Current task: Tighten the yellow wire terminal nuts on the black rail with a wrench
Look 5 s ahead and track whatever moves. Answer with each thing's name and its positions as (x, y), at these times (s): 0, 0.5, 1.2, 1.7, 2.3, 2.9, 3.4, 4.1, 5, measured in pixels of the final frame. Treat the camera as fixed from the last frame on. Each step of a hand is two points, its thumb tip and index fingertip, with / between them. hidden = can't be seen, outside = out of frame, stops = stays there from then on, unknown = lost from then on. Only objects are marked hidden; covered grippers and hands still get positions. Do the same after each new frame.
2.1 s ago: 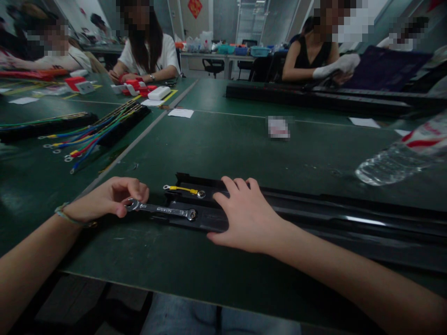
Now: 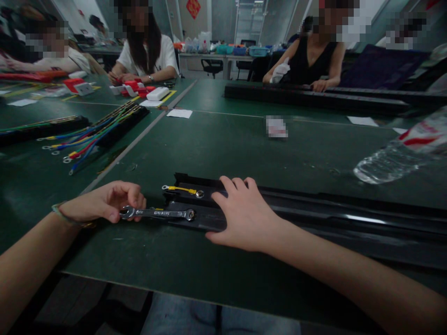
silver wrench: (158, 214) (161, 209) (166, 204) (163, 205) (162, 207) (163, 207) (163, 207) (160, 209) (165, 205)
left hand: (118, 218)/(130, 206) (126, 206)/(136, 199) (137, 195)/(146, 188) (131, 199)/(142, 192) (128, 203)/(141, 196) (130, 202)/(142, 196) (131, 203)/(143, 197) (126, 209)/(138, 202) (136, 198)/(146, 191)

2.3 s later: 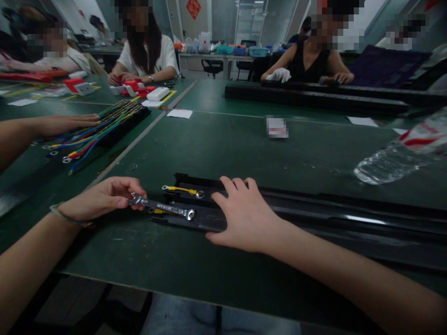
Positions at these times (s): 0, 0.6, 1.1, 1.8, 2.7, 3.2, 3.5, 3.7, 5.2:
left hand: (128, 203)/(141, 196) (129, 201)/(142, 196) (131, 203)/(143, 197) (125, 209)/(137, 202) (136, 198)/(145, 191) (135, 197)/(146, 190) (136, 198)/(146, 192) (137, 197)/(147, 191) (123, 218)/(136, 207)

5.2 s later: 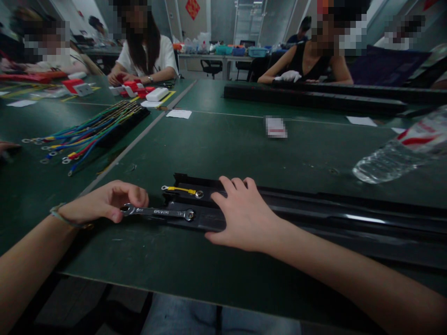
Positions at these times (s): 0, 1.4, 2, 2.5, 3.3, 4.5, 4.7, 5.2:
left hand: (122, 218)/(136, 208) (126, 206)/(136, 206) (128, 204)/(131, 207) (134, 193)/(138, 199) (136, 195)/(140, 201) (142, 199)/(143, 203) stops

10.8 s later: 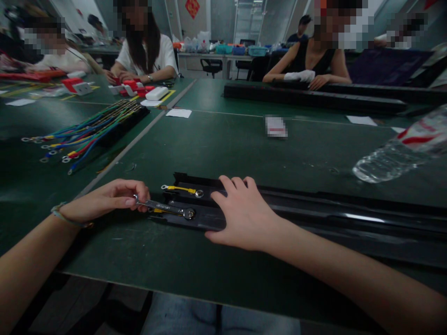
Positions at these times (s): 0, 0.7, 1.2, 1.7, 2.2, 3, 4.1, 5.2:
left hand: (136, 202)/(141, 205) (128, 212)/(132, 219) (136, 196)/(137, 203) (139, 190)/(149, 188) (125, 202)/(133, 204) (133, 194)/(141, 192) (120, 216)/(129, 218) (140, 187)/(150, 182)

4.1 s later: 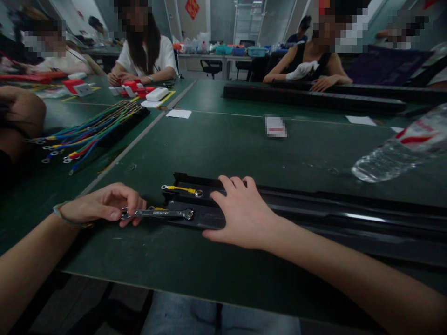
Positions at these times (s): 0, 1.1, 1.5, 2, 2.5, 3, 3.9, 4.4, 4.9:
silver wrench: (158, 214) (167, 200) (161, 207) (158, 212) (163, 204) stops
left hand: (120, 216)/(129, 217) (141, 187)/(150, 182) (130, 196)/(136, 201) (122, 205)/(132, 210) (126, 199)/(145, 194) (126, 198)/(149, 192) (132, 199)/(151, 196) (134, 198)/(151, 196) (137, 204)/(150, 200)

